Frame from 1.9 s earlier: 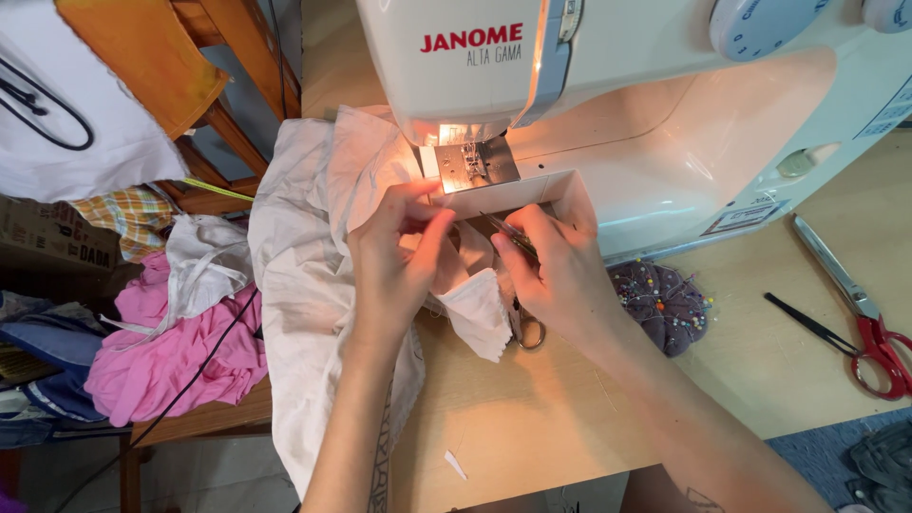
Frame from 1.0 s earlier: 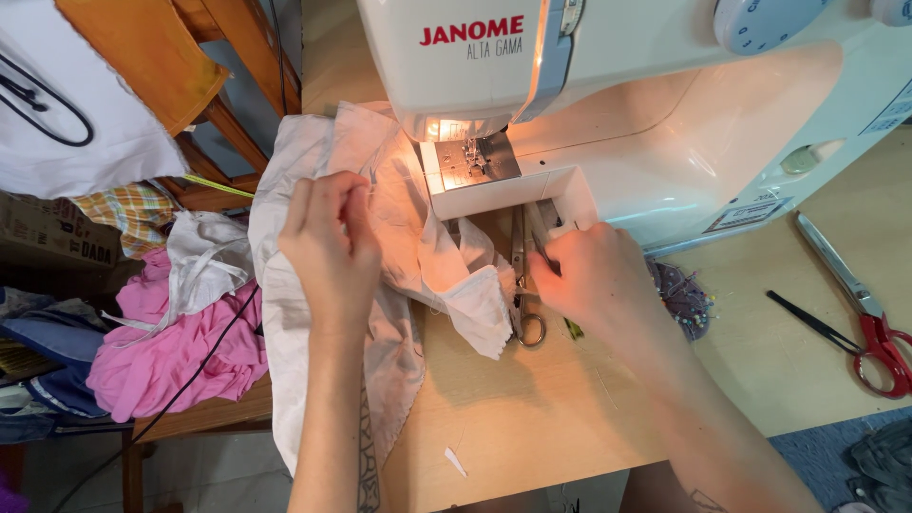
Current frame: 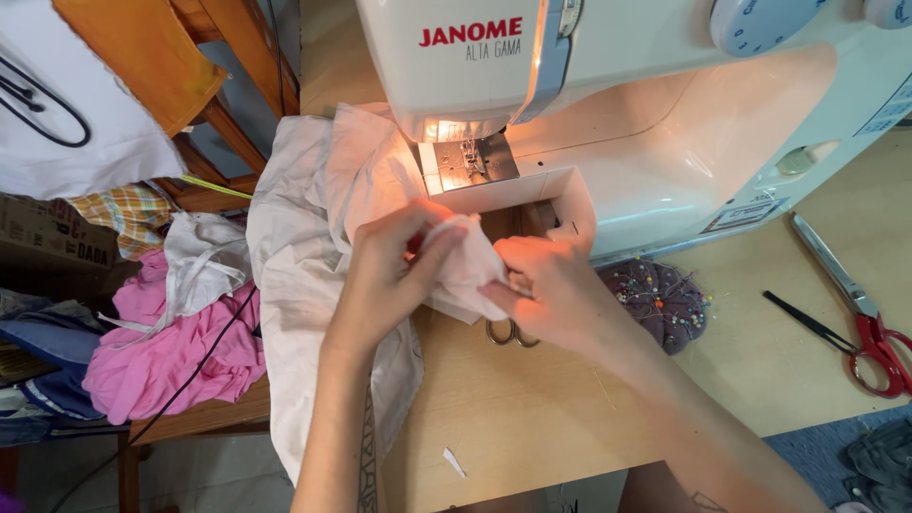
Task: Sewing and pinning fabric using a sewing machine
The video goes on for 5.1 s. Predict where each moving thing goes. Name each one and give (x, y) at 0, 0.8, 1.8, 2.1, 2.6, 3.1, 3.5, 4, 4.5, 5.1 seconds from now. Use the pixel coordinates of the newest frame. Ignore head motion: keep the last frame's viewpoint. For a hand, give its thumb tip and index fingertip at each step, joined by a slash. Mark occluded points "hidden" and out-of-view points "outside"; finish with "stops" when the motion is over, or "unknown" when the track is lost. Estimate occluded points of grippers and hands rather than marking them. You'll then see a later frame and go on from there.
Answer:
white fabric garment: (453, 268) (448, 255) (460, 280) (456, 281) (475, 285) (483, 280) stops
left hand: (467, 228)/(457, 240) (389, 205)/(384, 206) (436, 239)/(438, 235) (424, 236)/(430, 227) (428, 250)/(435, 242) (439, 257)/(447, 252) (438, 261)/(449, 254) (455, 257)/(459, 230) (455, 263)/(471, 234) (451, 245)/(457, 229)
right hand: (487, 288)/(519, 290) (534, 225)/(529, 226) (498, 273)/(498, 220) (503, 254)/(494, 235) (533, 245)/(537, 231) (550, 249)/(549, 254) (550, 259)/(555, 269) (533, 242)/(522, 239) (541, 242)/(532, 252) (528, 271)/(524, 233)

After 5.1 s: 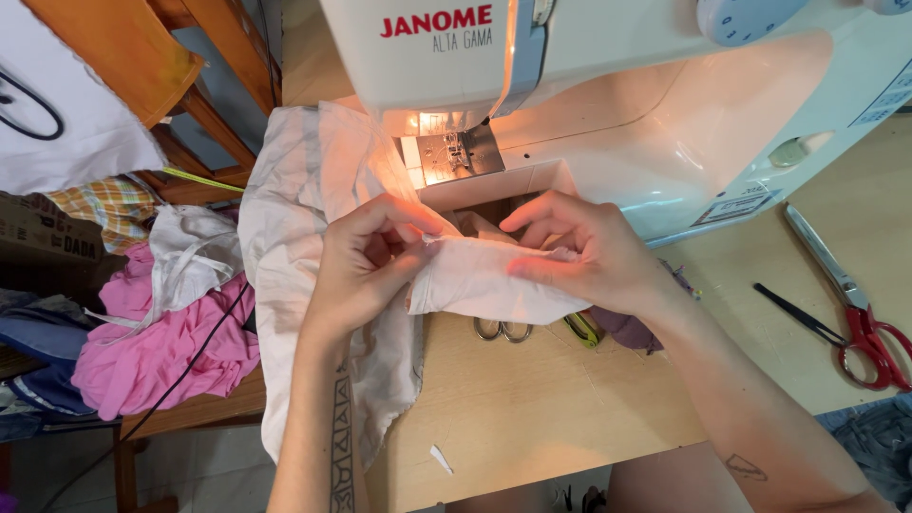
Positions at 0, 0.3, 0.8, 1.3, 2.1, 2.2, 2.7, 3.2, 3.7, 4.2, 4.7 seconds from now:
white fabric garment: (467, 279) (468, 279) (470, 282) (474, 282) (475, 285) (476, 285) (476, 286) (475, 287) (469, 287) (479, 296) (459, 266)
left hand: (433, 242)/(438, 226) (431, 248)/(431, 233) (418, 257)/(430, 246) (450, 258)/(444, 229) (441, 257)/(449, 251) (440, 257)/(449, 256) (436, 257)/(447, 255) (459, 263)/(456, 249) (462, 245)/(461, 223) (482, 257)/(478, 232) (411, 208)/(391, 203)
right hand: (513, 268)/(509, 228) (516, 251)/(511, 234) (533, 250)/(525, 251) (513, 250)/(506, 230) (524, 251)/(514, 254) (525, 251)/(515, 254) (528, 252)/(516, 258) (514, 266)/(521, 279) (500, 277)/(495, 235) (522, 250)/(486, 279) (531, 238)/(507, 276)

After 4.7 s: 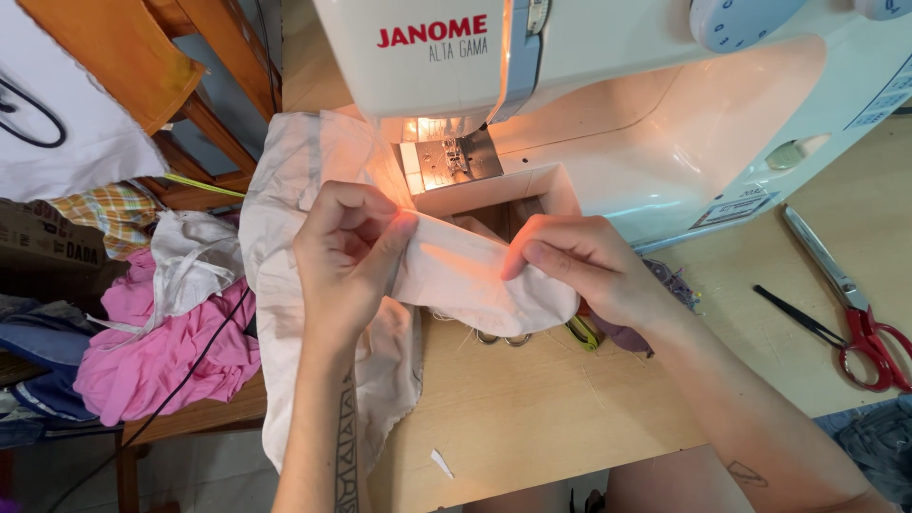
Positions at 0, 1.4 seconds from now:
white fabric garment: (456, 271) (479, 272)
left hand: (408, 214)/(388, 209) (436, 219)/(441, 216)
right hand: (527, 243)/(504, 280) (626, 299)/(647, 298)

